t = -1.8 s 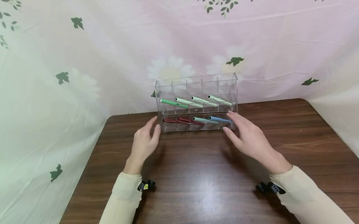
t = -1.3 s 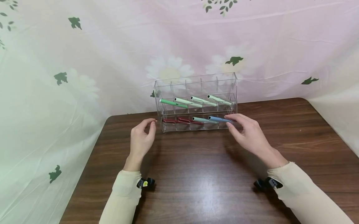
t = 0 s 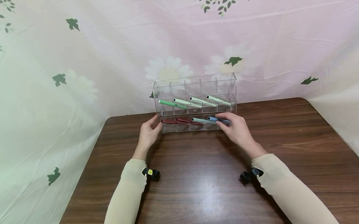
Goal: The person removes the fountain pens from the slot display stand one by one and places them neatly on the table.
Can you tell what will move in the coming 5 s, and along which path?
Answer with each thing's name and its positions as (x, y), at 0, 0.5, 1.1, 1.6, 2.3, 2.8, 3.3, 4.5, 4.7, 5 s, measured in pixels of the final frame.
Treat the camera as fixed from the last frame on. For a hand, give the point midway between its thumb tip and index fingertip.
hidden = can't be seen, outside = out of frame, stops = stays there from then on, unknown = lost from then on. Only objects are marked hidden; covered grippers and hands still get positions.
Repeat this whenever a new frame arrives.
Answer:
blue fountain pen: (219, 120) (219, 120) (221, 118) (224, 115) (232, 114) (241, 121) (243, 127) (245, 139) stops
right hand: (220, 119) (219, 119) (220, 117) (225, 113) (235, 110) (244, 115) (248, 119) (246, 131) stops

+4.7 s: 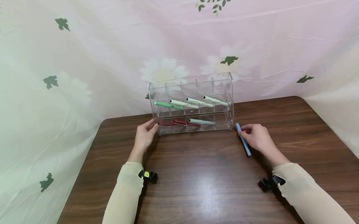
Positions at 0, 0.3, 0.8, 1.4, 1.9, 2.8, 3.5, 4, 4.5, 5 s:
right hand: (244, 131) (244, 132) (245, 128) (245, 122) (244, 117) (232, 106) (223, 99) (217, 98) (215, 99) (214, 99)

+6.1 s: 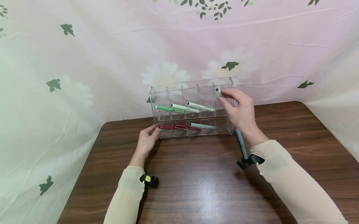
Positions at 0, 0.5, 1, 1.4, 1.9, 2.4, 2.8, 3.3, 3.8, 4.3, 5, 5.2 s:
pale mint fountain pen: (221, 96) (227, 98) (230, 104) (235, 112) (241, 118) (247, 124) (250, 130) (249, 138) (251, 143) (250, 143) (247, 143) (247, 143)
right hand: (223, 94) (229, 93) (234, 98) (239, 105) (245, 110) (252, 115) (254, 121) (254, 128) (252, 133) (251, 133) (252, 135) (252, 136)

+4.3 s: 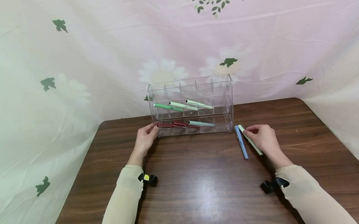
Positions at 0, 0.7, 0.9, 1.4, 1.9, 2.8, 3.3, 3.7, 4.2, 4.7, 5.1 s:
right hand: (250, 131) (251, 132) (251, 133) (251, 126) (244, 122) (221, 120) (212, 121) (207, 122) (200, 123) stops

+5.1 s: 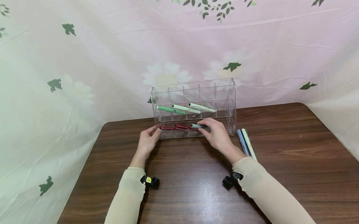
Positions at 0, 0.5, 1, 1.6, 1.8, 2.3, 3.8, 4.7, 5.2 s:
gray-teal fountain pen: (203, 126) (204, 125) (208, 122) (212, 117) (214, 117) (220, 121) (245, 134) (257, 142) (257, 144)
right hand: (200, 127) (203, 124) (207, 121) (213, 114) (215, 115) (222, 116) (247, 125) (259, 131) (259, 134)

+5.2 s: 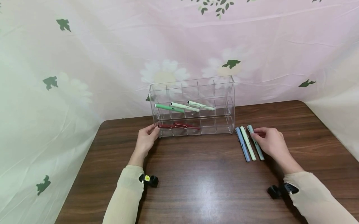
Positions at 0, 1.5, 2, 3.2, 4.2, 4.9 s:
right hand: (257, 132) (251, 120) (238, 114) (215, 106) (203, 103) (202, 104)

